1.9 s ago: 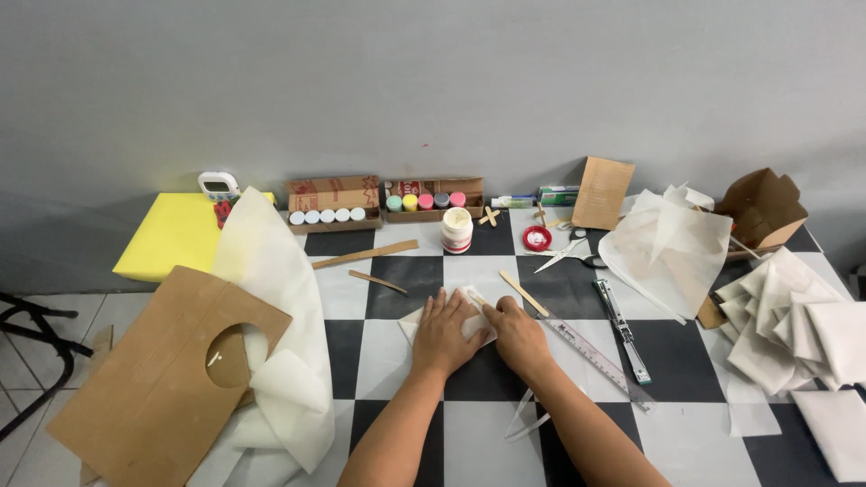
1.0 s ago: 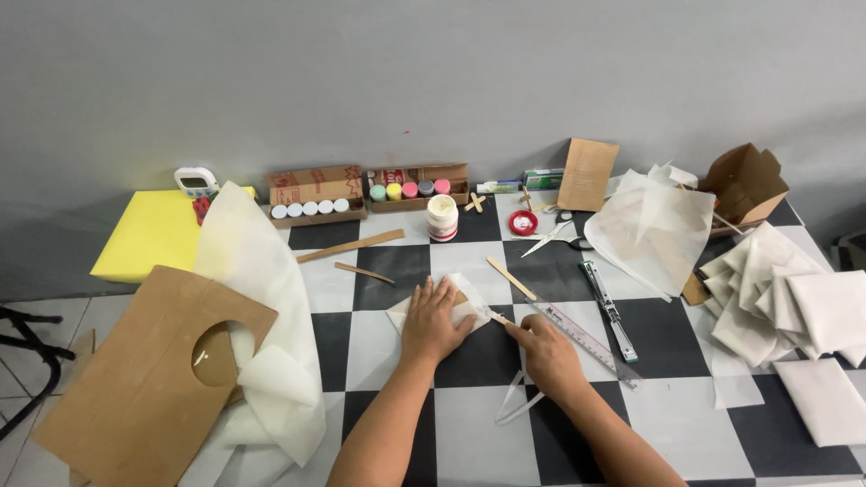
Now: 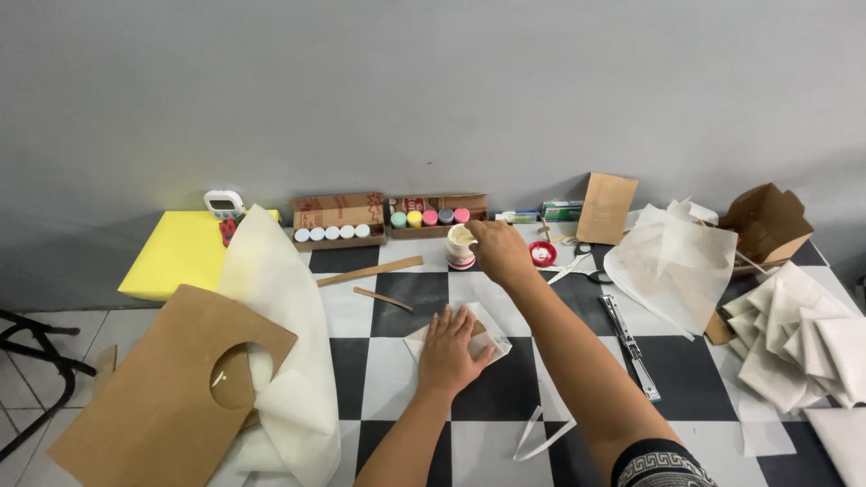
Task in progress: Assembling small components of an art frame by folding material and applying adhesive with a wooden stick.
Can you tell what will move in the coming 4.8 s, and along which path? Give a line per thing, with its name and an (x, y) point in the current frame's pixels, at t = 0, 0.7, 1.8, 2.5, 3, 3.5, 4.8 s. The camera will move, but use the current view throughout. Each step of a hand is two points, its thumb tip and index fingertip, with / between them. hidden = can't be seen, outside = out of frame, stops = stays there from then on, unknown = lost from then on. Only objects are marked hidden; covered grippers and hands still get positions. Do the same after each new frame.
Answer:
clear plastic ruler: (595, 370) (576, 357) (516, 351) (503, 355) (509, 362) (512, 374) (537, 385)
left hand: (491, 348)/(471, 318) (491, 350)/(470, 320) (492, 348)/(471, 320) (463, 341)/(456, 300) (463, 337)/(460, 299) (456, 335)/(454, 298) (482, 336)/(470, 319)
right hand: (475, 247)/(472, 232) (578, 372)/(585, 348) (513, 339)/(501, 324) (494, 349)/(482, 333) (499, 362)/(483, 338) (505, 379)/(492, 354) (540, 391)/(527, 365)

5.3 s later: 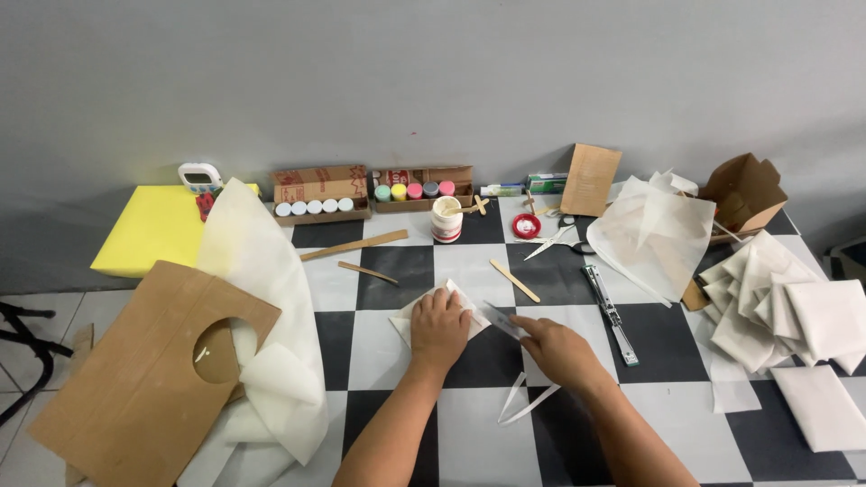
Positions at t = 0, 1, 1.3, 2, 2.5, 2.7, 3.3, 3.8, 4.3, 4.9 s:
clear plastic ruler: (536, 344) (506, 308) (506, 308) (506, 307) (515, 315) (513, 315) (530, 335) (539, 340) (584, 352) (619, 357)
left hand: (469, 313)/(455, 296) (398, 281)/(410, 266) (390, 319)/(383, 314) (445, 319)/(441, 300) (459, 325)/(448, 300) (456, 325)/(448, 297) (436, 304)/(443, 292) (440, 306)/(440, 310) (470, 322)/(468, 315) (456, 345)/(462, 338)
right hand: (525, 338)/(514, 319) (491, 310)/(476, 296) (492, 309)/(476, 295) (490, 308)/(472, 294) (494, 308)/(482, 297) (496, 318)/(478, 302) (507, 327)/(493, 317) (526, 338)/(499, 323) (550, 346)/(533, 334) (473, 230)/(481, 201)

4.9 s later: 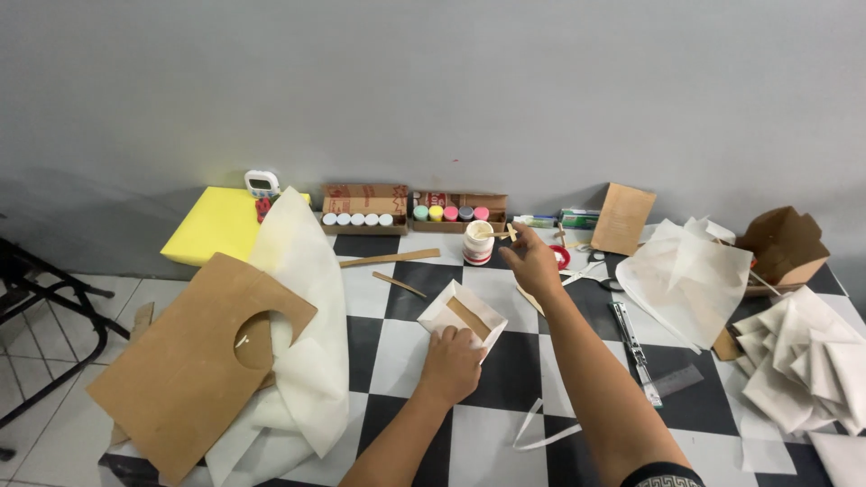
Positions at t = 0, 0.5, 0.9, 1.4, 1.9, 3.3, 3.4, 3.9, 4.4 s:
wooden glue applicator stick: (498, 235) (493, 231) (497, 258) (492, 319) (486, 317) (483, 317) (487, 313) stops
left hand: (476, 361)/(483, 355) (487, 368)/(486, 349) (482, 352)/(491, 339) (489, 342)/(494, 332) (487, 345)/(490, 342) (487, 346)/(487, 346) (488, 347)/(490, 340) stops
right hand: (503, 252)/(513, 226) (497, 217)/(497, 229) (514, 252)/(511, 262) (501, 332)/(495, 326) (492, 328)/(489, 318) (508, 332)/(490, 329) (510, 327)/(494, 322) (504, 323)/(489, 320) (513, 332)/(504, 328)

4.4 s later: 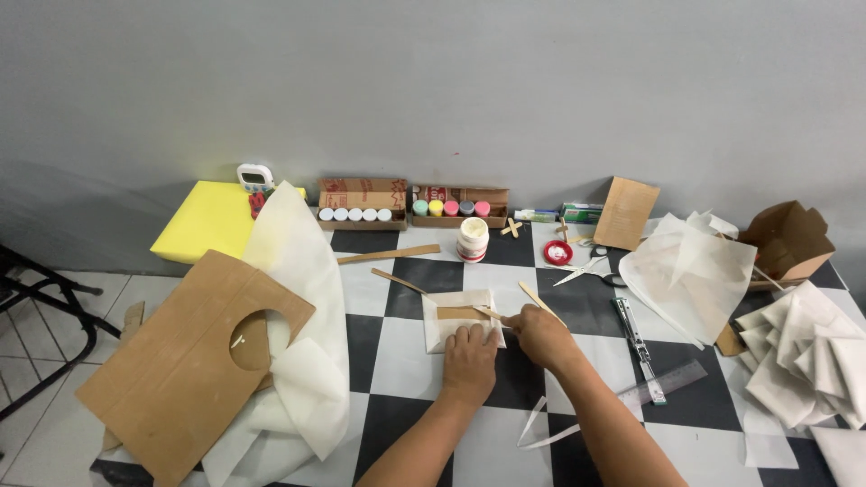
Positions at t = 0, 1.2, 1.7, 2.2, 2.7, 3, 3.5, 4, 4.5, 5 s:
wooden glue applicator stick: (494, 314) (504, 255) (494, 313) (495, 312) (483, 316) (484, 317) (464, 328) (463, 332) (489, 314) (484, 315)
left hand: (489, 349)/(494, 336) (494, 345)/(494, 327) (493, 344)/(496, 328) (495, 344)/(496, 326) (492, 343)/(491, 339) (466, 330)/(468, 323) (474, 359)/(437, 320) (478, 361)/(428, 307) stops
right hand: (516, 331)/(507, 328) (519, 253)/(514, 252) (517, 324)/(508, 318) (508, 323)/(502, 312) (501, 338)/(488, 333) (502, 339)/(490, 334) (483, 350)/(474, 352) (485, 350)/(477, 353) (509, 342)/(500, 334) (506, 336)/(492, 331)

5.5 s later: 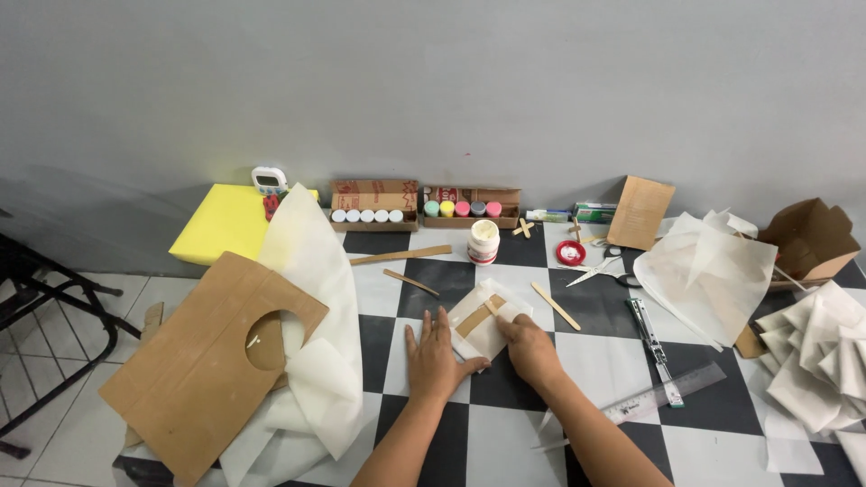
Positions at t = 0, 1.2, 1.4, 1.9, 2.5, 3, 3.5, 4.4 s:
cardboard panel wrapped in white fabric: (487, 322) (492, 325) (492, 325) (495, 325) (510, 336) (508, 346) (472, 355) (478, 334)
wooden glue applicator stick: (497, 314) (534, 311) (526, 306) (526, 301) (536, 300) (534, 256) (505, 243) (501, 251)
left hand: (491, 360)/(441, 308) (509, 357)/(479, 306) (509, 360)/(478, 307) (511, 364)/(490, 301) (488, 334)/(477, 318) (495, 338)/(495, 327) (453, 327)/(441, 300) (498, 348)/(481, 315)
right hand: (513, 331)/(498, 324) (558, 337)/(547, 323) (548, 330)/(539, 314) (546, 326)/(538, 311) (555, 328)/(551, 307) (550, 282)/(548, 269) (514, 238)/(521, 219) (502, 273)/(511, 260)

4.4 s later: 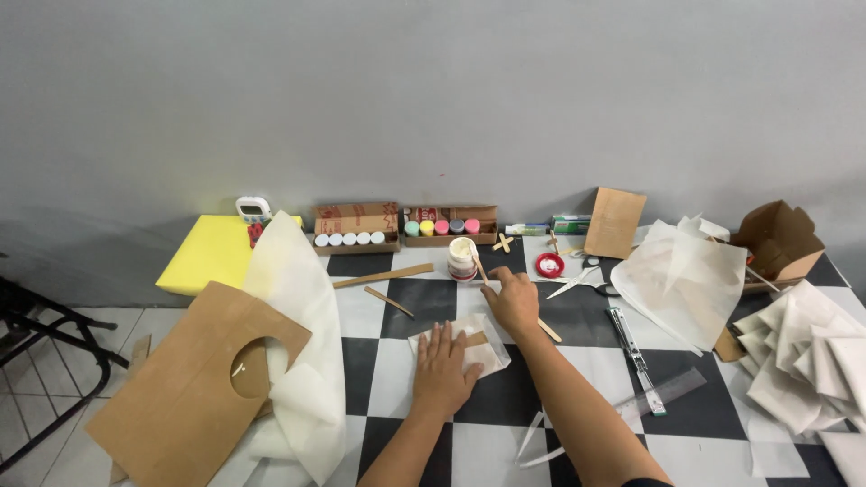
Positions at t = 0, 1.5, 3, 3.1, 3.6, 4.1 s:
pale wooden popsicle stick: (543, 325) (543, 325) (514, 378) (512, 374) (503, 364) (499, 357)
left hand: (480, 363)/(463, 331) (489, 362)/(465, 323) (487, 356)/(465, 319) (487, 356)/(466, 320) (486, 354)/(472, 310) (487, 350)/(491, 344)
right hand: (483, 288)/(491, 274) (546, 351)/(546, 335) (526, 389)/(524, 405) (521, 385)/(516, 396) (530, 396)/(520, 381) (531, 386)/(525, 390)

